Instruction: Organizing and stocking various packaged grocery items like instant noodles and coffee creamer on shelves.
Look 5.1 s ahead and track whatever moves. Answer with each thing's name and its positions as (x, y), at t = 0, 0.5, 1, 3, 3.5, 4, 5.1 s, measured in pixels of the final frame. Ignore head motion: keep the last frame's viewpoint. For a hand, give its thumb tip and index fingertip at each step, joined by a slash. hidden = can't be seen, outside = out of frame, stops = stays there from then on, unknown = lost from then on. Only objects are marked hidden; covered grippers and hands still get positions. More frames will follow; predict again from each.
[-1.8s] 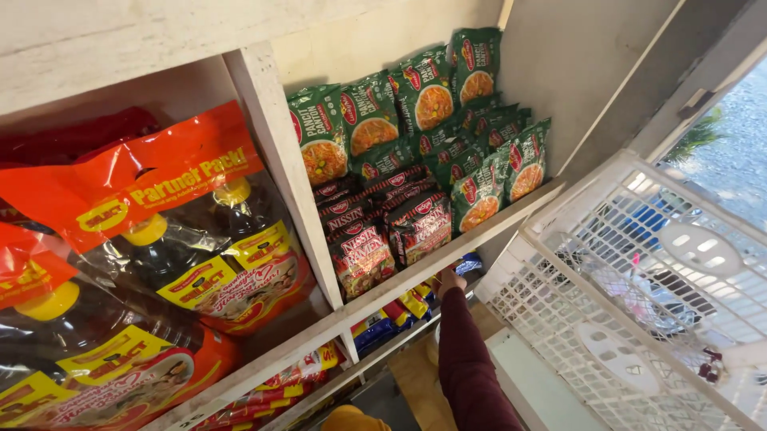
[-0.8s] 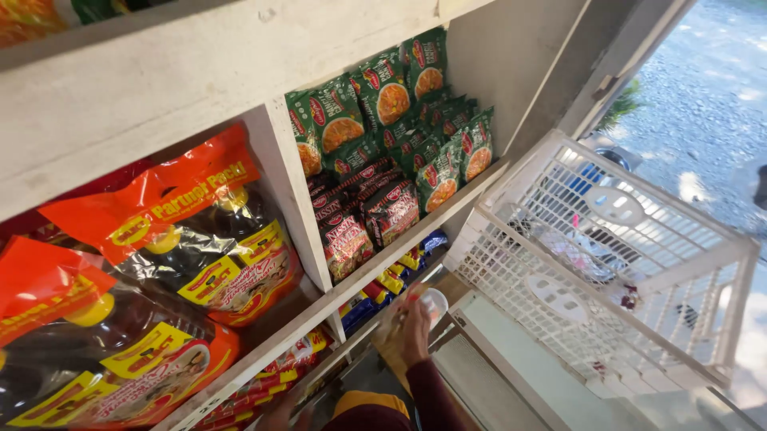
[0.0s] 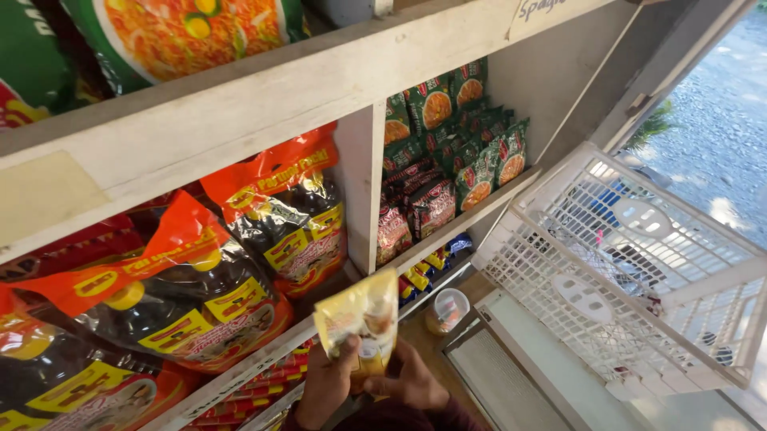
Coffee-mate creamer pouch: (358, 321) (363, 314) (480, 253) outside hidden hidden hidden
left hand: (356, 342)/(364, 331) (352, 373)/(349, 298) unknown

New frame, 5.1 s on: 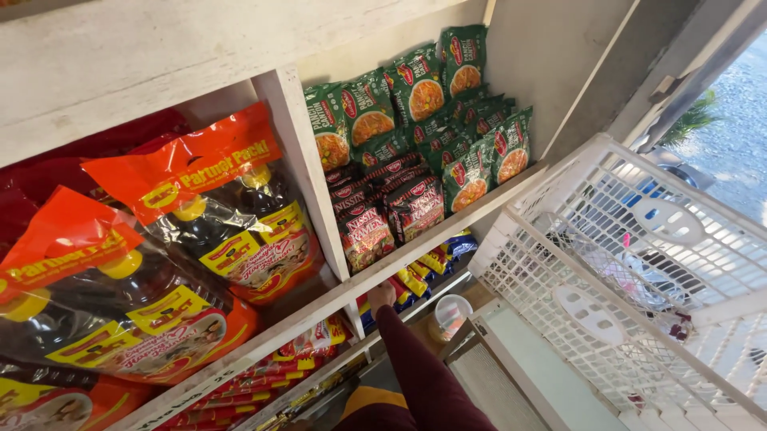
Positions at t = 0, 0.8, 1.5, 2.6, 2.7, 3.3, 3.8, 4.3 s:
red Alaska milk pouch: hidden (380, 318) (356, 390) (318, 360) (312, 371) (427, 282) hidden outside
right hand: (370, 276)/(375, 276) (393, 291)/(397, 284) (405, 411)/(382, 362) (373, 312)/(359, 298) (378, 313)/(356, 306) (403, 349)/(463, 269) outside outside

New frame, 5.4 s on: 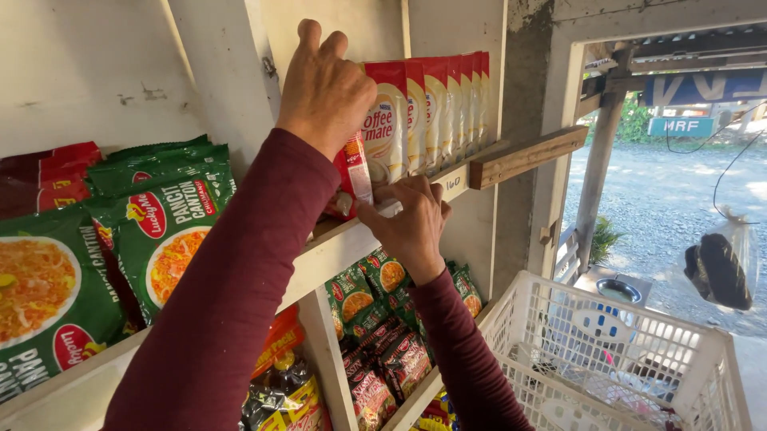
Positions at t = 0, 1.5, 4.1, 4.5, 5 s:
red Alaska milk pouch: (349, 174) hidden (334, 185) stops
red Alaska milk pouch: hidden hidden outside outside (388, 378)
left hand: (349, 89)/(338, 108) (391, 207)/(391, 192) unknown
right hand: (363, 208)/(375, 195) (433, 368)/(433, 362) outside outside/(443, 408) outside/(419, 374)

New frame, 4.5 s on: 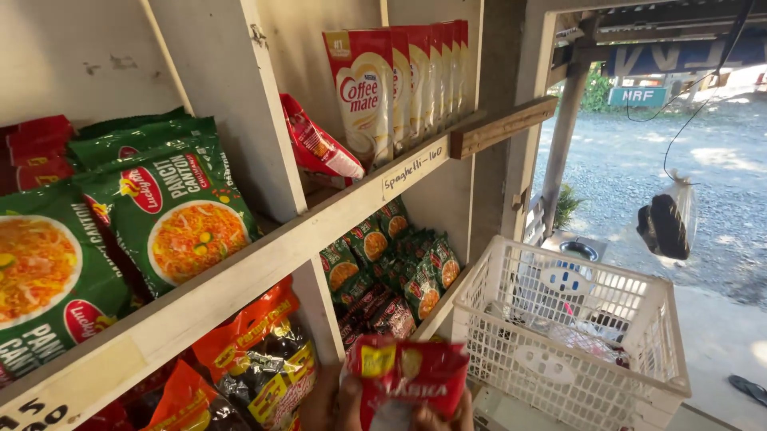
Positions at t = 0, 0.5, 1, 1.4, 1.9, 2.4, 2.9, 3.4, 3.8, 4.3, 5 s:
red Alaska milk pouch: (318, 145) (318, 145) (318, 145) (318, 145) (318, 145) (359, 172) (346, 102) (351, 103) (344, 104) (357, 120) (351, 126)
red Alaska milk pouch: (405, 385) (382, 319) (407, 270) (345, 317) (399, 295) (272, 134) (313, 109) (316, 110) (296, 117) (335, 169) (320, 140)
right hand: (420, 396)/(428, 353) (400, 389)/(409, 320) (400, 321)/(455, 293) (432, 357)/(424, 330) (466, 323)/(452, 287) (345, 181)/(363, 142) (342, 151)/(367, 156) (356, 146)/(372, 153) (355, 151)/(369, 149) (353, 169)/(373, 140) (343, 187)/(356, 182)

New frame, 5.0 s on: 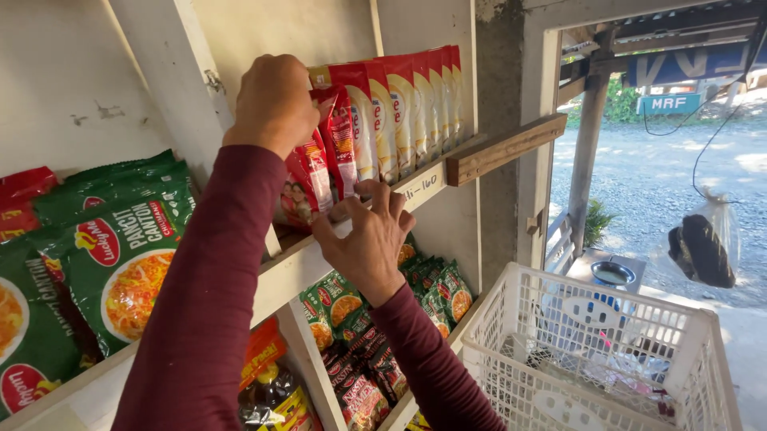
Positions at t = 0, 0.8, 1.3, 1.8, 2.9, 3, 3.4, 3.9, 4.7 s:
red Alaska milk pouch: (304, 174) (310, 189) (303, 241) (303, 241) (305, 195) (302, 193) (297, 190) (298, 186) (306, 185)
left hand: (329, 106)/(303, 89) (311, 113)/(305, 100) (419, 412)/(402, 379) unknown
right hand: (321, 222)/(335, 216) (352, 255)/(373, 231) outside (390, 397)/(392, 389) (340, 245)/(343, 220) (349, 238)/(348, 221) (349, 250)/(346, 235) (323, 270)/(335, 226) (331, 240)/(338, 226)

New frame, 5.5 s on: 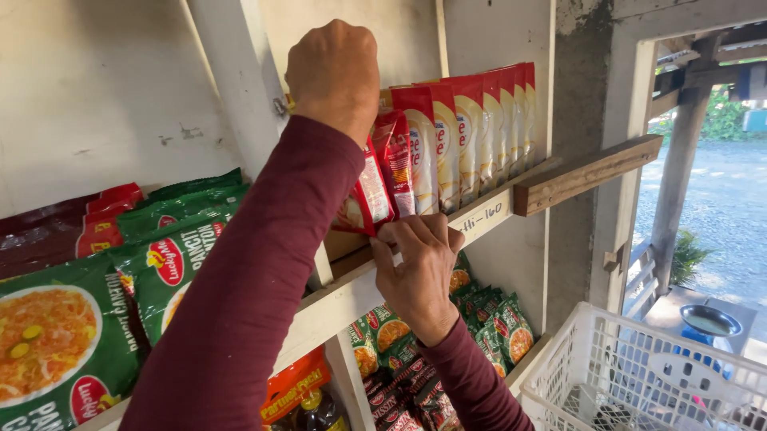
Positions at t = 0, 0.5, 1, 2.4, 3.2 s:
red Alaska milk pouch: (395, 163) (395, 163) (399, 173) (392, 183) (394, 171)
red Alaska milk pouch: (368, 192) (366, 206) (366, 216) (358, 212) (357, 210)
left hand: (352, 50)/(354, 57) (367, 95)/(363, 101) (375, 107)/(371, 112) (372, 100)/(369, 100) (364, 94)/(363, 90)
right hand: (376, 243)/(381, 239) (371, 246)/(382, 249) (394, 243)/(399, 236) (409, 247)/(413, 222) (405, 227)/(418, 224)

